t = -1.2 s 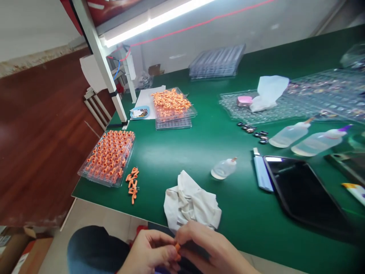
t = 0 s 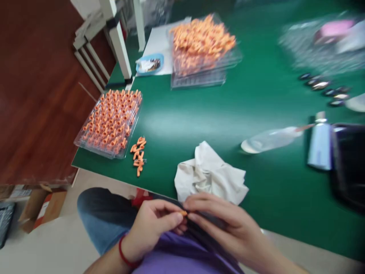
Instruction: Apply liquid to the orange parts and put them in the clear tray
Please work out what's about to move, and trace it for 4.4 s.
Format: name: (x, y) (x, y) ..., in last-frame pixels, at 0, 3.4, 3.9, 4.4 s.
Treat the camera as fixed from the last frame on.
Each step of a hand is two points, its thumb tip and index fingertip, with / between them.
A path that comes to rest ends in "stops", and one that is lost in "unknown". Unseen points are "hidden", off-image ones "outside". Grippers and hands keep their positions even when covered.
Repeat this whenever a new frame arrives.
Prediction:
clear squeeze bottle with needle tip: (271, 140) hidden hidden (193, 182)
small orange plastic part: (183, 213) (168, 191) (167, 190) (178, 203)
left hand: (185, 217)/(184, 217) (169, 193)/(172, 195) (169, 191)/(172, 194) (179, 206)/(183, 211)

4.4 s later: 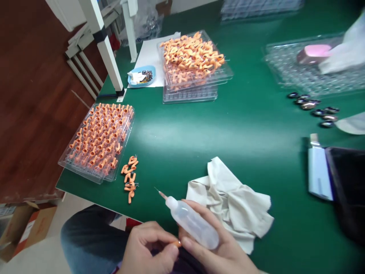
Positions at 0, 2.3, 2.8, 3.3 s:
clear squeeze bottle with needle tip: (193, 223) hidden hidden (231, 208)
left hand: (178, 246)/(183, 250) (79, 168)/(87, 167) (126, 163)/(133, 164) (140, 165)/(155, 166)

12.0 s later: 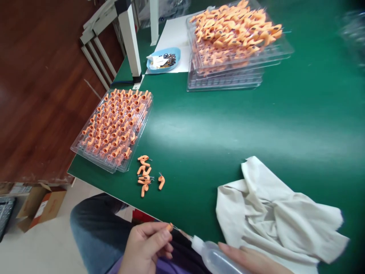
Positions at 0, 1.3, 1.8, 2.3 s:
small orange plastic part: (169, 228) (187, 254) (191, 264) outside
left hand: (172, 229)/(170, 227) (191, 259)/(192, 257) (195, 273)/(195, 266) outside

